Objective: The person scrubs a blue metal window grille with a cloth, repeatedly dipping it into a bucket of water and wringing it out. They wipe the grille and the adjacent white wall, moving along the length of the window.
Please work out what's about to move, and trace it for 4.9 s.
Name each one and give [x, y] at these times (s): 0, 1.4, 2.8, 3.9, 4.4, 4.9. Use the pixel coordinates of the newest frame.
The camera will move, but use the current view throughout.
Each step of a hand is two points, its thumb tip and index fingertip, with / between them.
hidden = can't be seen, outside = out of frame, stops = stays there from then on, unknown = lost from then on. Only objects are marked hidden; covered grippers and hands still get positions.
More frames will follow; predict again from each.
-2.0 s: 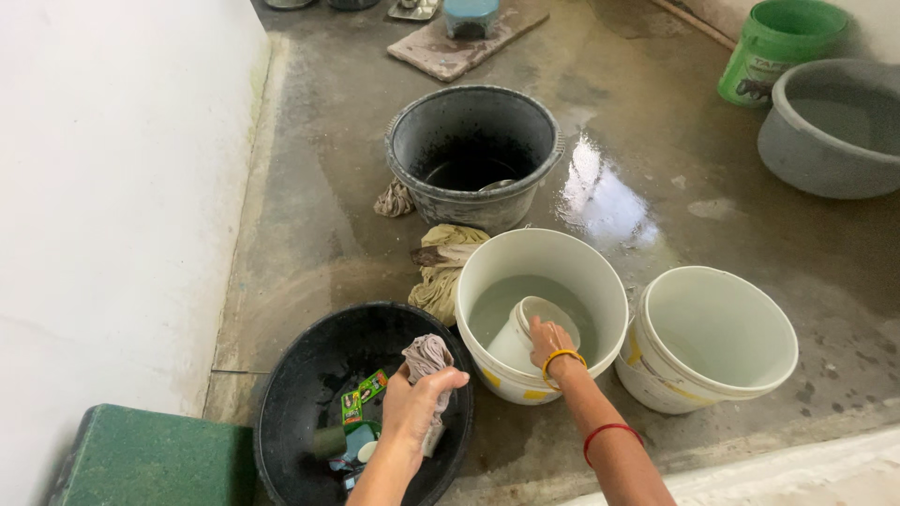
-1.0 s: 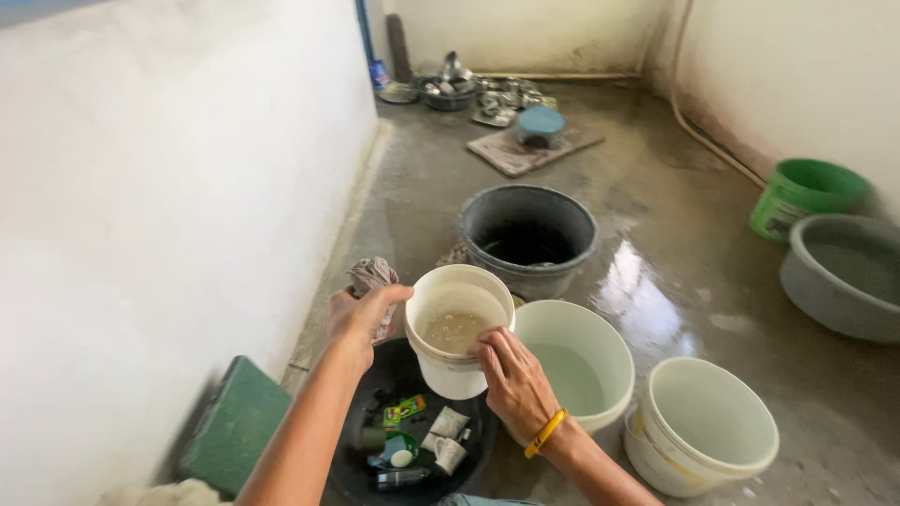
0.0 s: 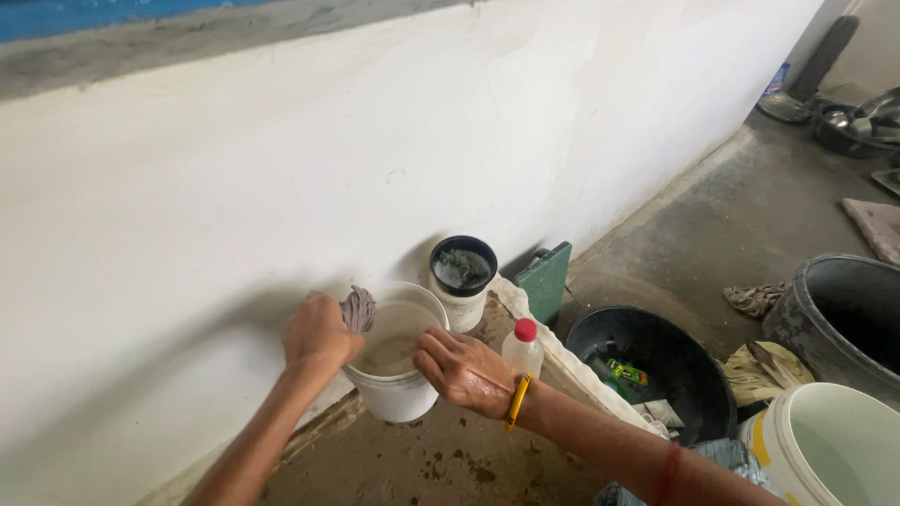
small white plastic bucket: [394, 351] [391, 383] stops
grey-brown cleaning cloth: [357, 311] [419, 350] [403, 335] [410, 333] [410, 308] [406, 318]
left hand: [347, 342]/[336, 335] [423, 393]/[411, 341] [390, 331]/[386, 318] [427, 372]/[418, 321] [409, 338]/[404, 297] [396, 305]/[424, 308]
right hand: [435, 371]/[427, 358] [437, 334]/[425, 323] [419, 345]/[410, 315] [424, 319]/[415, 303] [422, 343]/[420, 279] [419, 333]/[416, 292]

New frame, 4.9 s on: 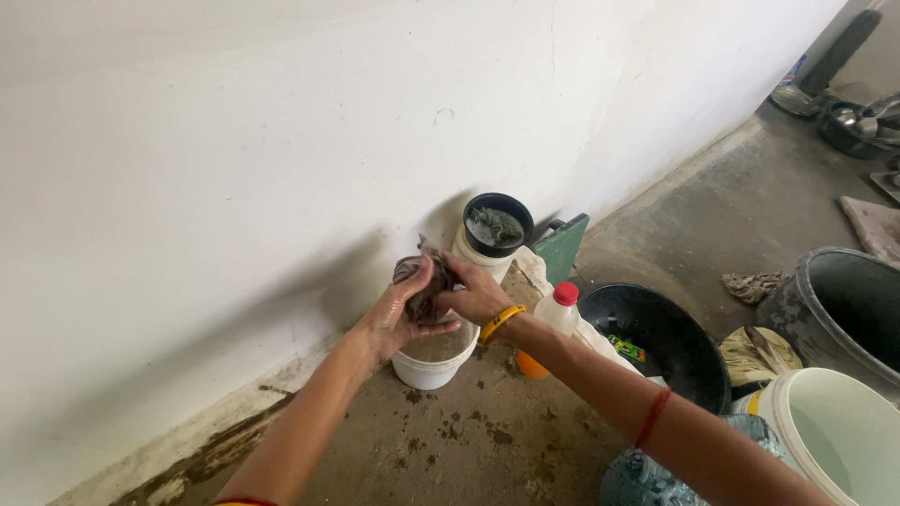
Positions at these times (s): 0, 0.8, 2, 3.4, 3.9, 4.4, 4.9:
grey-brown cleaning cloth: [427, 285] [423, 301] [430, 304] [423, 281] [357, 113] hidden hidden
left hand: [425, 269]/[445, 277] [436, 326]/[433, 316] [461, 327]/[457, 336] [404, 297]/[403, 261] [314, 119]/[286, 42] unknown
right hand: [441, 302]/[438, 259] [421, 293]/[425, 274] [428, 277]/[426, 264] [429, 315]/[414, 293] [368, 166]/[394, 106] unknown

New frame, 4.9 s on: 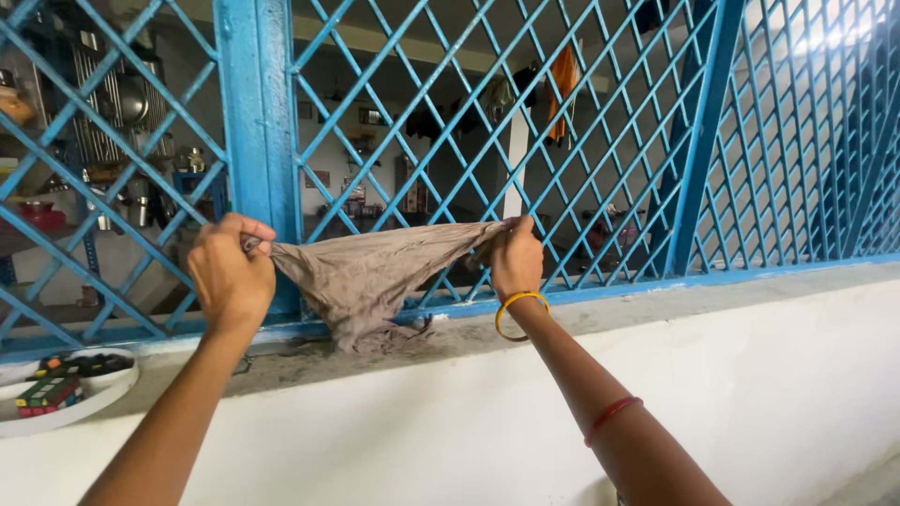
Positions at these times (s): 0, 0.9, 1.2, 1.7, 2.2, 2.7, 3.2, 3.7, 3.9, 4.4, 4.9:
grey-brown cleaning cloth: [368, 278] [319, 103] [269, 198] [251, 94] [249, 210] [239, 219] [255, 324] [257, 358] [251, 334] [244, 347] [242, 365]
left hand: [258, 241]/[261, 233] [312, 110]/[306, 46] [276, 236]/[253, 199] [244, 87]/[231, 35] [244, 238]/[235, 189] [242, 199]/[226, 146] [263, 339]/[253, 302] [241, 348]/[251, 335] [236, 311]/[238, 299] [210, 343]/[194, 314] [209, 352]/[191, 331]
right hand: [506, 230]/[510, 225] [330, 88]/[338, 32] [281, 229]/[263, 183] [247, 47]/outside [253, 220]/[244, 170] [235, 192]/[233, 133] [268, 345]/[265, 300] [291, 329]/[270, 327] [256, 308]/[237, 260] [264, 322]/[256, 305] [253, 335]/[236, 307]

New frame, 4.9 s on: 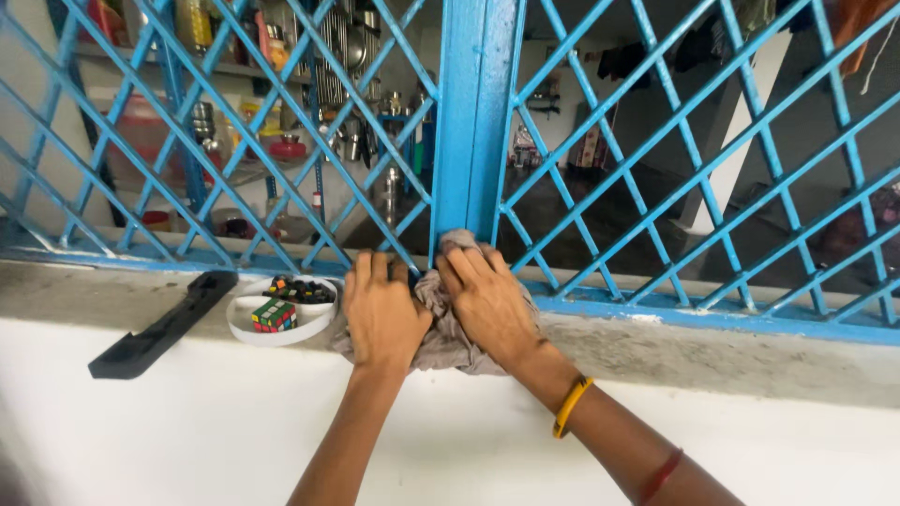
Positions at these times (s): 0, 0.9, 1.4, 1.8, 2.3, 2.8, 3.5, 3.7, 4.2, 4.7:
grey-brown cleaning cloth: [439, 316] [432, 318] [450, 334] [434, 320] [486, 335] [720, 69] [589, 199] [739, 40] [626, 145] [583, 131]
left hand: [412, 295]/[400, 271] [416, 295]/[404, 265] [408, 280]/[400, 259] [400, 281]/[397, 271] [460, 284]/[450, 281] [517, 173]/[522, 92] [519, 203]/[524, 151] [543, 146]/[547, 68] [501, 183]/[521, 70] [564, 188]/[559, 203]
right hand: [453, 289]/[442, 256] [458, 286]/[452, 270] [513, 320]/[492, 300] [448, 296]/[429, 277] [506, 340]/[495, 269] [693, 56]/outside [620, 156]/[596, 106] outside [578, 142]/[580, 86] [631, 95]/[615, 40]

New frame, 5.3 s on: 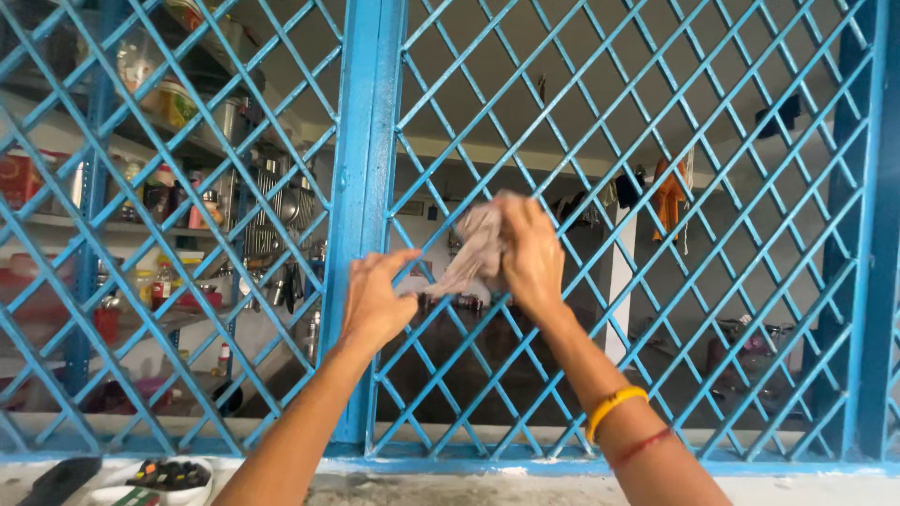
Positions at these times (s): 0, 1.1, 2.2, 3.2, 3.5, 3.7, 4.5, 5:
grey-brown cleaning cloth: [475, 250] [442, 163] [450, 239] [508, 262] [458, 327] [614, 197] [607, 230] [513, 360]
left hand: [411, 305]/[416, 254] [338, 340]/[367, 266] [376, 341]/[367, 282] [418, 339]/[428, 306] [426, 338]/[425, 302] [444, 361]/[437, 326] [443, 360]/[440, 313] [433, 376]/[432, 317]
right hand: [514, 236]/[498, 202] [446, 159]/[440, 112] [450, 262]/[456, 206] [509, 292]/[504, 238] [474, 367]/[438, 335] [625, 247]/[604, 186] [633, 243]/[632, 186] [484, 410]/[476, 361]

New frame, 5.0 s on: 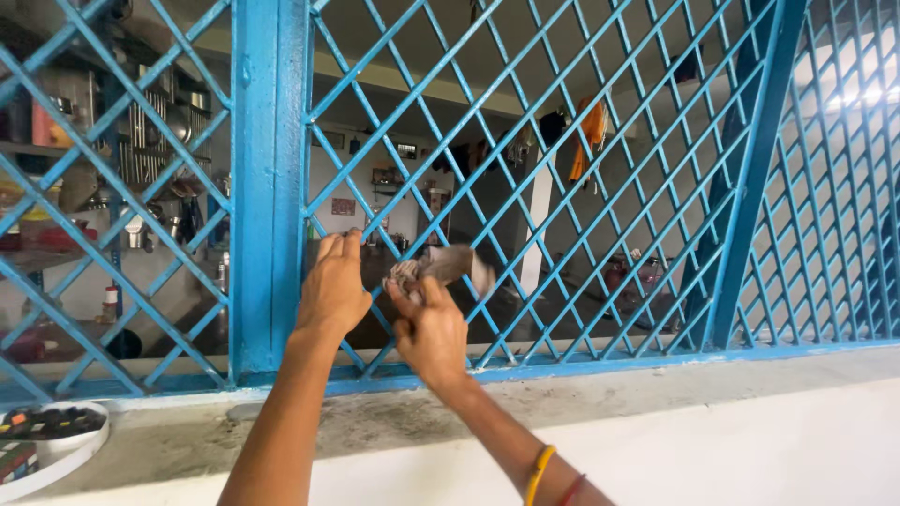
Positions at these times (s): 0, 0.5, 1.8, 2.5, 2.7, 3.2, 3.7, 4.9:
grey-brown cleaning cloth: [436, 271] [443, 182] [342, 343] [496, 255] [427, 341] [461, 290] [453, 361] [555, 297]
left hand: [357, 292]/[353, 234] [357, 304]/[352, 231] [298, 388]/[299, 341] [343, 392]/[352, 317] [364, 390]/[369, 318] [355, 393]/[359, 338] [350, 394]/[360, 352] [476, 334]/[484, 294]
right hand: [408, 319]/[399, 273] [399, 216]/[410, 157] [338, 397]/[328, 386] [471, 291]/[466, 272] [413, 380]/[388, 362] [472, 306]/[451, 303] [473, 401]/[447, 391] [566, 286]/[579, 249]

